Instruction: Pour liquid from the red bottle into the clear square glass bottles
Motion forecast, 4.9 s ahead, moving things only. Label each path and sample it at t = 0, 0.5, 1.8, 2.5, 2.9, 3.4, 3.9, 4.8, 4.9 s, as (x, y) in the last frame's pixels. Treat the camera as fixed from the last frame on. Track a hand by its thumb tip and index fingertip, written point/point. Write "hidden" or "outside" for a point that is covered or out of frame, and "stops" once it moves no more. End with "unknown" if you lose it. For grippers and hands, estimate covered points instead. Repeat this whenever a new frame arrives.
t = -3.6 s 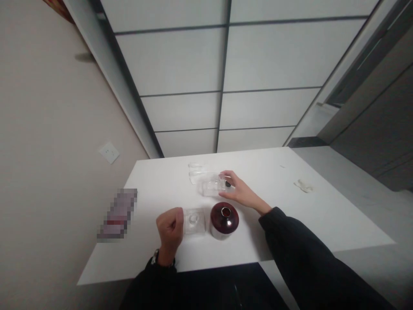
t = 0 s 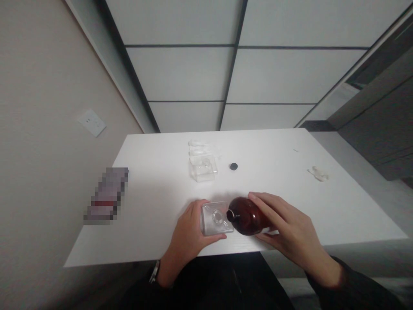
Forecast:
red bottle: (250, 216) (248, 214) (248, 210) (249, 210) stops
right hand: (252, 224)/(248, 194) (258, 216)/(245, 193) (255, 212)/(242, 190) (257, 209)/(243, 195) (256, 209)/(244, 195) (258, 208)/(244, 194) stops

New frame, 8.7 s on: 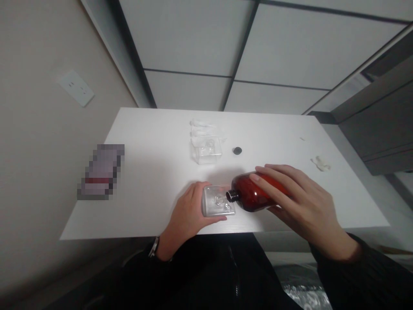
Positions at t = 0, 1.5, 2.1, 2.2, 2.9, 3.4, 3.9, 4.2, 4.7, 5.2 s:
red bottle: (257, 191) (260, 190) (261, 190) (260, 190) (263, 189) (264, 188) (265, 187) (266, 186) (266, 186) (262, 189)
right hand: (266, 189)/(251, 176) (267, 188)/(253, 175) (268, 187)/(255, 175) (268, 187)/(254, 175) (270, 186)/(256, 174) (272, 185)/(257, 173) (274, 184)/(258, 173) (275, 184)/(260, 173) (274, 184)/(259, 173) (270, 186)/(255, 176)

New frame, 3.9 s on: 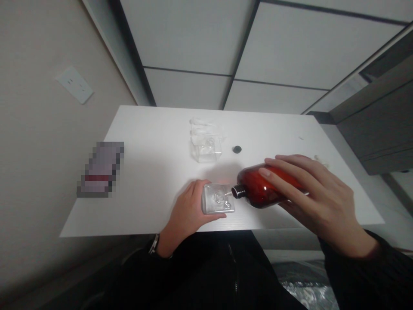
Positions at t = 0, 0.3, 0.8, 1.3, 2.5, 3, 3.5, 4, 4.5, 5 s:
smaller clear square glass bottle: (218, 199) (218, 199) (219, 199) (219, 199) (219, 199) (219, 199) (217, 199) (214, 200) (188, 185) (182, 162)
left hand: (222, 216)/(211, 187) (222, 216)/(211, 187) (222, 216)/(211, 187) (222, 216)/(211, 187) (222, 216)/(211, 188) (222, 215)/(211, 187) (223, 216)/(212, 187) (220, 218)/(211, 186) (196, 201)/(185, 171) (187, 172)/(178, 151)
right hand: (275, 182)/(260, 171) (276, 182)/(261, 171) (275, 182)/(261, 171) (271, 184)/(257, 174) (275, 181)/(262, 171) (275, 181)/(260, 172) (268, 187)/(255, 173) (247, 195)/(273, 168) (252, 192)/(281, 170) (251, 193)/(279, 170)

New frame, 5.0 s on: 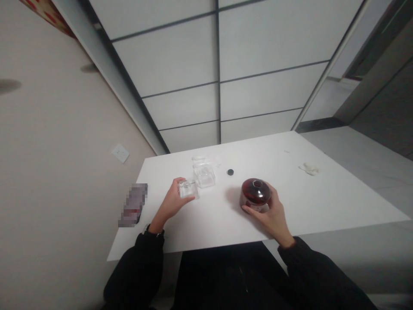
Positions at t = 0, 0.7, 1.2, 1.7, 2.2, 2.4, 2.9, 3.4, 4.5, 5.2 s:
red bottle: (256, 195) (254, 194) (253, 194) (253, 197) (252, 201) (247, 199) (240, 196) (240, 195) stops
smaller clear square glass bottle: (188, 189) (192, 192) (193, 188) (195, 194) (204, 210) stops
larger clear square glass bottle: (205, 176) (205, 176) (205, 182) (209, 192) (222, 208) stops
left hand: (193, 196)/(185, 182) (208, 185)/(203, 166) (202, 189)/(198, 169) (203, 199)/(199, 179) (213, 221)/(209, 197) stops
right hand: (243, 205)/(259, 182) (243, 204)/(258, 182) (243, 203)/(257, 182) (243, 207)/(256, 183) (253, 211)/(253, 184) (251, 207)/(246, 184) (248, 202)/(234, 184) (249, 200)/(233, 185) (251, 196)/(235, 187) (251, 192)/(234, 187)

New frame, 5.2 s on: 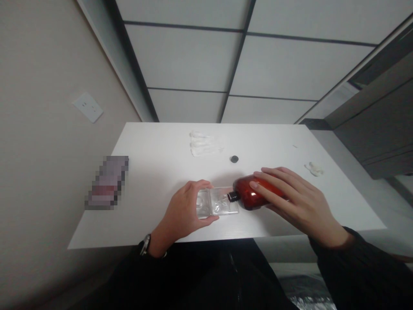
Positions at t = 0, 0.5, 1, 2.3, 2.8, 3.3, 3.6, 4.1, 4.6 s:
left hand: (212, 215)/(210, 187) (212, 215)/(210, 187) (212, 215)/(210, 188) (212, 215)/(212, 189) (212, 215)/(209, 188) (213, 215)/(210, 188) (214, 219)/(211, 188) (215, 221)/(211, 186) (219, 245)/(212, 186)

